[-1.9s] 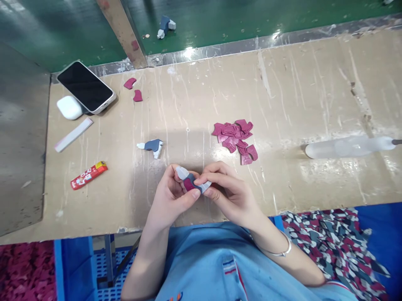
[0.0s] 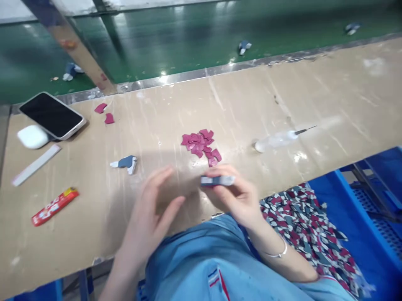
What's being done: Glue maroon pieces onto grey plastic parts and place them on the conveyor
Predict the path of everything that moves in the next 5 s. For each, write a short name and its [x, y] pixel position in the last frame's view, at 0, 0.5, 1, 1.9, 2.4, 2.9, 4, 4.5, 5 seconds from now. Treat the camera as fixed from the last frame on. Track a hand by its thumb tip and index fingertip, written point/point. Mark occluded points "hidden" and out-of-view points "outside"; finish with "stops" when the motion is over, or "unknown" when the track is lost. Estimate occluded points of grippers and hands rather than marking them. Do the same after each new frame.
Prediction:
grey plastic part with maroon piece: [217, 181] [283, 165] stops
grey plastic part: [244, 47] [244, 47] [244, 47] [207, 44] [190, 43] [171, 47] [173, 188] stops
grey plastic part: [126, 163] [104, 146] hidden hidden hidden hidden [101, 152] stops
translucent glue bottle: [275, 141] [275, 141] [275, 141] [275, 141] [275, 141] [275, 141] [223, 176] [215, 181] [214, 188]
left hand: [176, 193]/[174, 170] [122, 162]/[120, 134] unknown
right hand: [216, 185]/[206, 177] [308, 173]/[292, 165] [288, 176]/[279, 175] [310, 180]/[317, 173] [277, 164]/[257, 169] [321, 140]/[268, 144] [216, 182]/[209, 169] [203, 189]/[200, 171] [202, 200]/[197, 178]

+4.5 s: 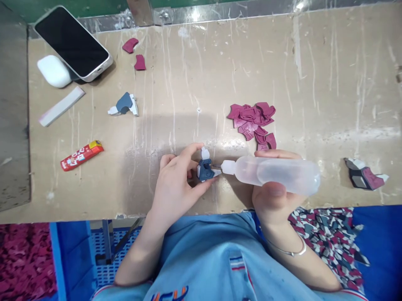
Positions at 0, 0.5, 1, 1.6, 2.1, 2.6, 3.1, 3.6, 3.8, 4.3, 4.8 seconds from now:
grey plastic part: [206, 168] [205, 168] [206, 168] [206, 168] [207, 169] [212, 167] [214, 168] [209, 165] stops
translucent glue bottle: [273, 174] [271, 183] [288, 189] [282, 180] [296, 176] [364, 132] stops
maroon piece: [271, 140] [271, 140] [271, 140] [271, 140] [271, 140] [271, 140] [278, 149] [199, 192] [212, 177] [208, 168] [209, 168]
left hand: [212, 176]/[205, 148] [207, 176]/[205, 148] [207, 174]/[204, 148] [209, 174]/[205, 148] [207, 176]/[204, 150] [204, 173]/[203, 149] [209, 173]/[207, 149] [207, 172]/[202, 145] [205, 176]/[206, 146] [204, 176]/[205, 147] [216, 174]/[201, 143]
right hand: [267, 183]/[255, 156] [262, 198]/[247, 164] [277, 205]/[263, 167] [274, 198]/[257, 159] [314, 182]/[275, 159] [399, 140]/[316, 136] [280, 154]/[277, 153] [209, 201]/[197, 198] [222, 188]/[207, 189] [216, 178]/[203, 176] [224, 179]/[212, 166]

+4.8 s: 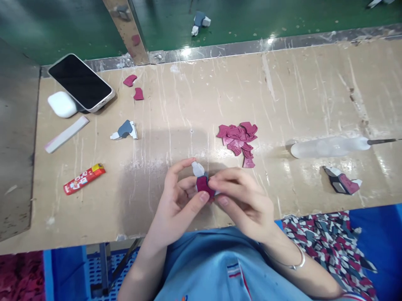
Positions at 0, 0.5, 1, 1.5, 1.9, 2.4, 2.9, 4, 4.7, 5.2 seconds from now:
grey plastic part: [203, 181] [204, 180] [209, 181] [213, 178] [215, 175] [205, 175] [204, 185] [218, 184] [333, 185] [333, 185]
maroon piece: [203, 186] [202, 183] [208, 190] [212, 186] [215, 184] [204, 178] [202, 189] [221, 193] [338, 187] [338, 187]
left hand: [210, 191]/[196, 162] [206, 188]/[199, 161] [211, 193]/[196, 159] [215, 190]/[204, 166] [214, 186]/[199, 175] [213, 179]/[193, 172] [230, 197]/[189, 192] [226, 202]/[208, 193] [200, 91]/[188, 76] [234, 13]/outside
right hand: [217, 195]/[205, 185] [207, 193]/[208, 170] [212, 186]/[197, 174] [219, 182]/[212, 171] [221, 178]/[210, 169] [216, 195]/[211, 162] [215, 202]/[210, 186] [245, 185]/[219, 180] [382, 181]/[380, 173] [347, 195]/[361, 202]

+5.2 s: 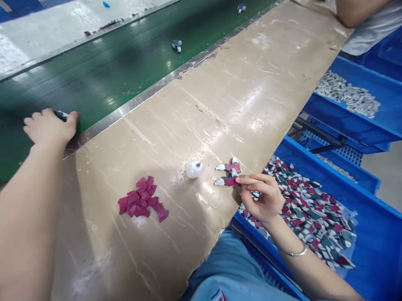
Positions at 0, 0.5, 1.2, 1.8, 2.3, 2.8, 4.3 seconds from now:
grey plastic part: [61, 115] [75, 173] outside outside outside outside outside
translucent glue bottle: [194, 169] [194, 169] [161, 240] [156, 266] [159, 284] [158, 281] [187, 179]
right hand: [242, 183]/[245, 191] [230, 198]/[210, 197] [148, 264]/[150, 236] outside/[143, 256] outside/[148, 274] outside/[145, 264] [156, 225]/[170, 214]

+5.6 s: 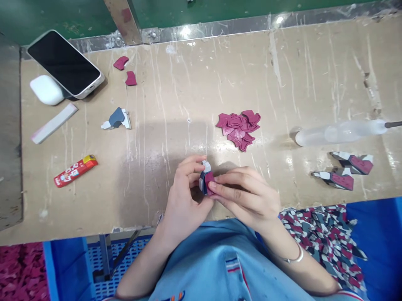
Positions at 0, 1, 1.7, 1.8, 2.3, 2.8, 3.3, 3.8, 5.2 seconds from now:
grey plastic part: [207, 179] [205, 181] [203, 183] [202, 183] [203, 182] [209, 186] [211, 185] [222, 179] [220, 188]
maroon piece: [210, 183] [203, 183] [203, 185] [202, 186] [203, 184] [211, 194] [210, 197] [223, 188] [220, 200]
left hand: [214, 188]/[205, 171] [218, 189]/[197, 172] [217, 192]/[202, 174] [217, 192]/[202, 174] [215, 190]/[203, 170] [218, 197]/[210, 168] [219, 201]/[214, 172] [226, 191]/[197, 175] [245, 212]/[211, 194]
right hand: [212, 191]/[202, 186] [216, 193]/[214, 188] [216, 196]/[214, 195] [215, 196]/[212, 197] [216, 192]/[214, 193] [215, 192]/[213, 160] [210, 191]/[197, 183] [232, 190]/[213, 174] [223, 199]/[208, 192]

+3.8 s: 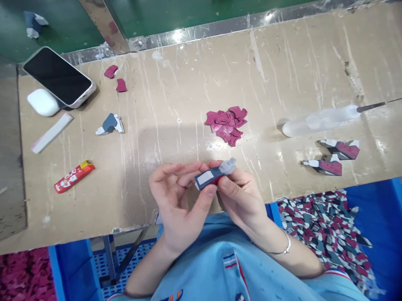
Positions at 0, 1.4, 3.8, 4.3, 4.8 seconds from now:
grey plastic part: [214, 174] [211, 183] [339, 146] stops
maroon piece: [213, 182] [210, 192] [338, 147] stops
left hand: [214, 184]/[183, 170] [230, 201]/[199, 188] unknown
right hand: [217, 182]/[201, 169] [210, 191]/[196, 186] outside outside [324, 201]/[296, 181]

